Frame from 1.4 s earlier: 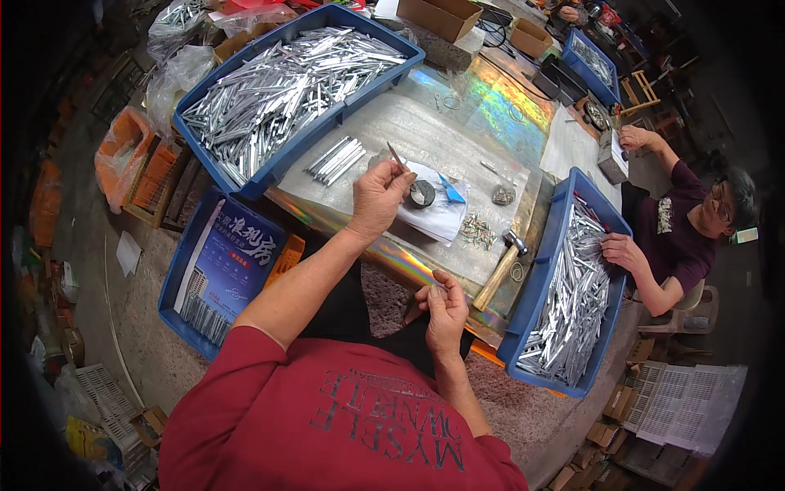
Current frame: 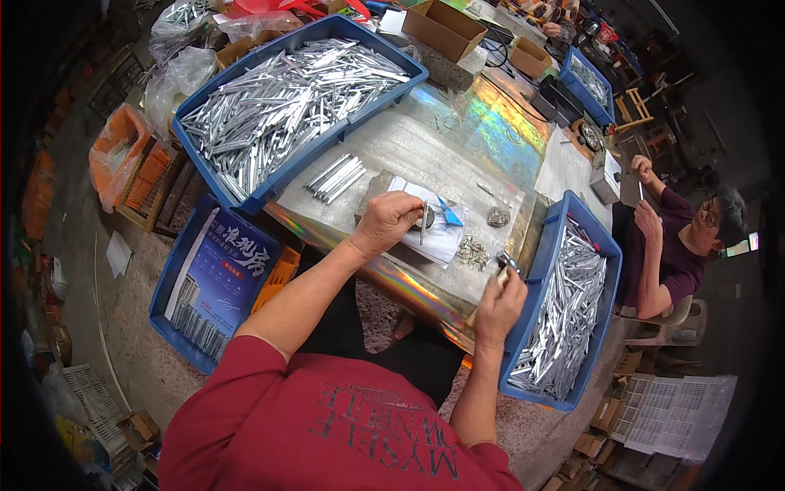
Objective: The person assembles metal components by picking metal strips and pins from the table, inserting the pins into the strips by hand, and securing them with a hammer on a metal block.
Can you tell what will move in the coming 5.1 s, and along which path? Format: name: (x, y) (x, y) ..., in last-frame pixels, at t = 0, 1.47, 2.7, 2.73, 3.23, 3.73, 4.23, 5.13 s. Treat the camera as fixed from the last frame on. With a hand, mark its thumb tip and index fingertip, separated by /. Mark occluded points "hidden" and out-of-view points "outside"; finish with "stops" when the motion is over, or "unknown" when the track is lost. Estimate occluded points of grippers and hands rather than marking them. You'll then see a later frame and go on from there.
wooden-handled hammer: (498, 281) (455, 239) (501, 293) stops
silver metal strip: (423, 223) (430, 226) (423, 217) (423, 216) (420, 214) (417, 217) (409, 200) (392, 223)
left hand: (424, 212)/(421, 205) (424, 213)/(423, 207) (419, 204)/(419, 201) (419, 204)/(419, 201) (417, 202)/(415, 200) (414, 203)/(412, 202) (407, 191)/(405, 191) (402, 217)/(404, 222)
right hand: (490, 279)/(505, 267) (476, 273)/(487, 235) (498, 293)/(498, 283) stops

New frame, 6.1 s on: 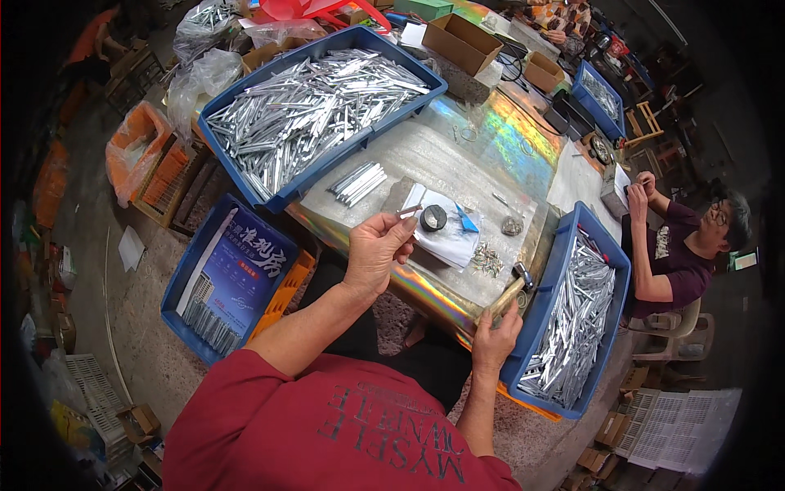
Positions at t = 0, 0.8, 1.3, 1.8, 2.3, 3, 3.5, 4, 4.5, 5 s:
silver metal strip: (402, 214) (397, 213) (408, 236) (430, 267) (434, 276) hidden hidden hidden hidden hidden
silver metal strip: hidden hidden hidden hidden hidden hidden hidden hidden (320, 145) (423, 291)
left hand: (412, 219)/(410, 227) (401, 219)/(398, 228) (411, 234)/(412, 239) (423, 255)/(422, 253) (424, 276)/(421, 272) (348, 185)/(343, 185) (318, 157)/(316, 159) (299, 175)/(295, 170) (326, 154)/(325, 142) (422, 287)/(420, 282)
right hand: (490, 310)/(517, 298) (426, 231)/(450, 211) (449, 241)/(448, 210) (420, 269)/(426, 248) (452, 266)/(444, 269) (452, 293)/(445, 288) (450, 303)/(442, 298) (442, 305)/(434, 301) (439, 310)/(431, 303) (440, 309)/(432, 309)

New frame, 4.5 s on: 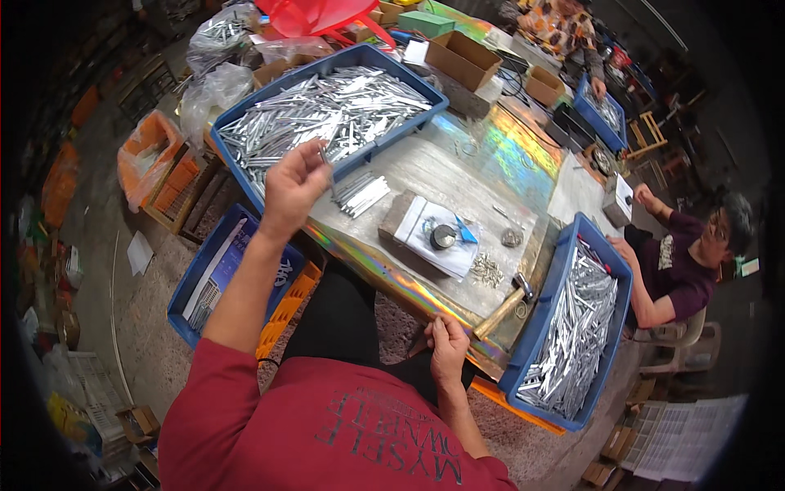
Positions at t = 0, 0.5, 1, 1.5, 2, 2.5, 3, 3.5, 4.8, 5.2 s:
silver metal strip: (324, 158) (423, 300) (429, 314) (422, 305) (426, 299) (433, 282) (418, 273) stops
left hand: (329, 167)/(329, 156) (420, 296)/(419, 291) (415, 310)/(417, 305) (411, 316)/(413, 309) (417, 311)/(421, 302) (428, 300)/(432, 295) (424, 285)/(427, 287) stops
right hand: (439, 319)/(431, 313) (438, 318)/(431, 318) (458, 309)/(456, 309) (475, 278)/(480, 285) (483, 281)/(484, 284) (482, 294)/(481, 289) (435, 307)/(444, 292) (433, 309)/(442, 296) (438, 300)/(450, 293) (438, 300)/(450, 293)

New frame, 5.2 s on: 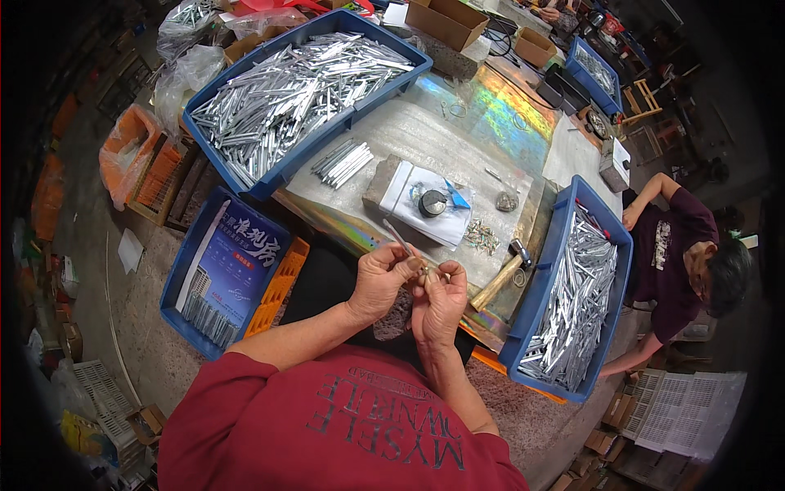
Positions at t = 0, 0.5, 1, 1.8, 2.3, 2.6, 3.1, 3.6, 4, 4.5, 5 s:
silver metal strip: (402, 243) (396, 238) (393, 232) (440, 214) (461, 211) (458, 209) (458, 210) (460, 214) (478, 233) (474, 233) (468, 230)
left hand: (416, 261)/(419, 256) (412, 254)/(414, 253) (413, 249)/(417, 254) (455, 224)/(456, 227) (474, 224)/(474, 225) (474, 223)/(473, 224) (471, 225)/(471, 226) (468, 228)/(469, 228) (473, 246)/(474, 240) (471, 245)/(469, 243) (467, 243)/(465, 240)
right hand: (431, 272)/(444, 264) (431, 271)/(442, 263) (424, 267)/(423, 266) (461, 239)/(462, 238) (482, 244)/(480, 244) (485, 244)/(481, 245) (491, 244)/(487, 246) (489, 246)/(484, 251) (485, 247)/(476, 246) (482, 247)/(472, 247) (475, 250)/(467, 250)

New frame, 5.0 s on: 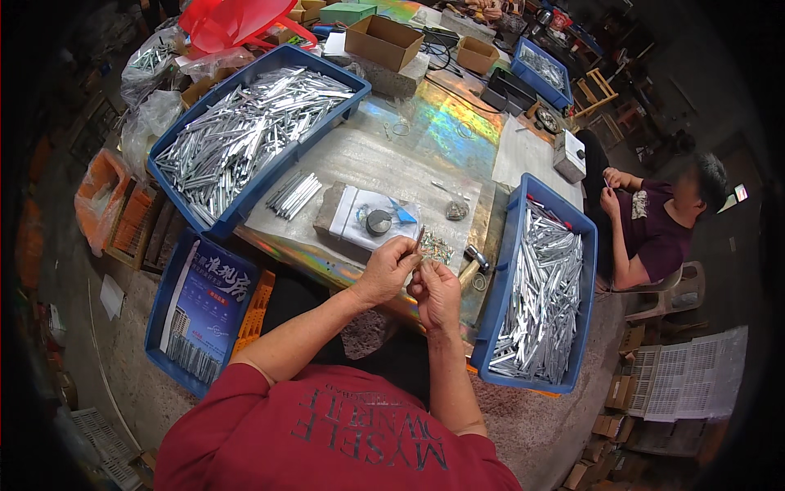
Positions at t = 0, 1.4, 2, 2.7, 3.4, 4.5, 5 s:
silver metal strip: (418, 243) (370, 237) (369, 240) (372, 242) hidden (370, 243) (372, 244)
left hand: (419, 256)/(417, 254) (380, 253)/(383, 252) stops
right hand: (427, 261)/(420, 263) (410, 277)/(413, 273) (414, 276)/(417, 273) (426, 266)/(429, 268) (418, 269)/(420, 265) stops

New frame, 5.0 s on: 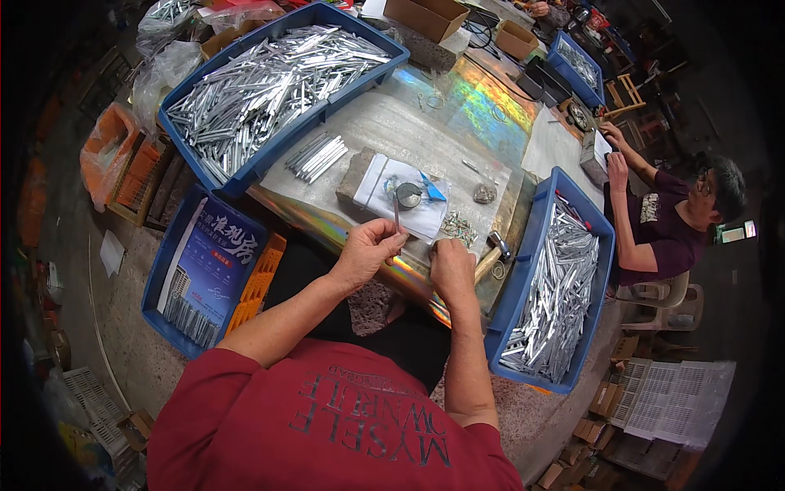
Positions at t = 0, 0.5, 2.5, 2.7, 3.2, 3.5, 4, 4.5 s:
silver metal strip: (396, 217) (396, 218) (432, 226) (428, 221) (419, 224) stops
small metal pin: hidden hidden (455, 246) (452, 247) (448, 255) (443, 254) stops
left hand: (404, 236)/(407, 235) (404, 236)/(407, 235) (437, 246)/(436, 251) (435, 241)/(436, 243) (427, 231)/(430, 232) (427, 231)/(430, 234) (427, 234)/(430, 238) (431, 241)/(430, 245)
right hand: (437, 252)/(440, 251) (447, 242)/(451, 242) (461, 245)/(459, 244) (453, 248)/(450, 240) (444, 255)/(454, 239) stops

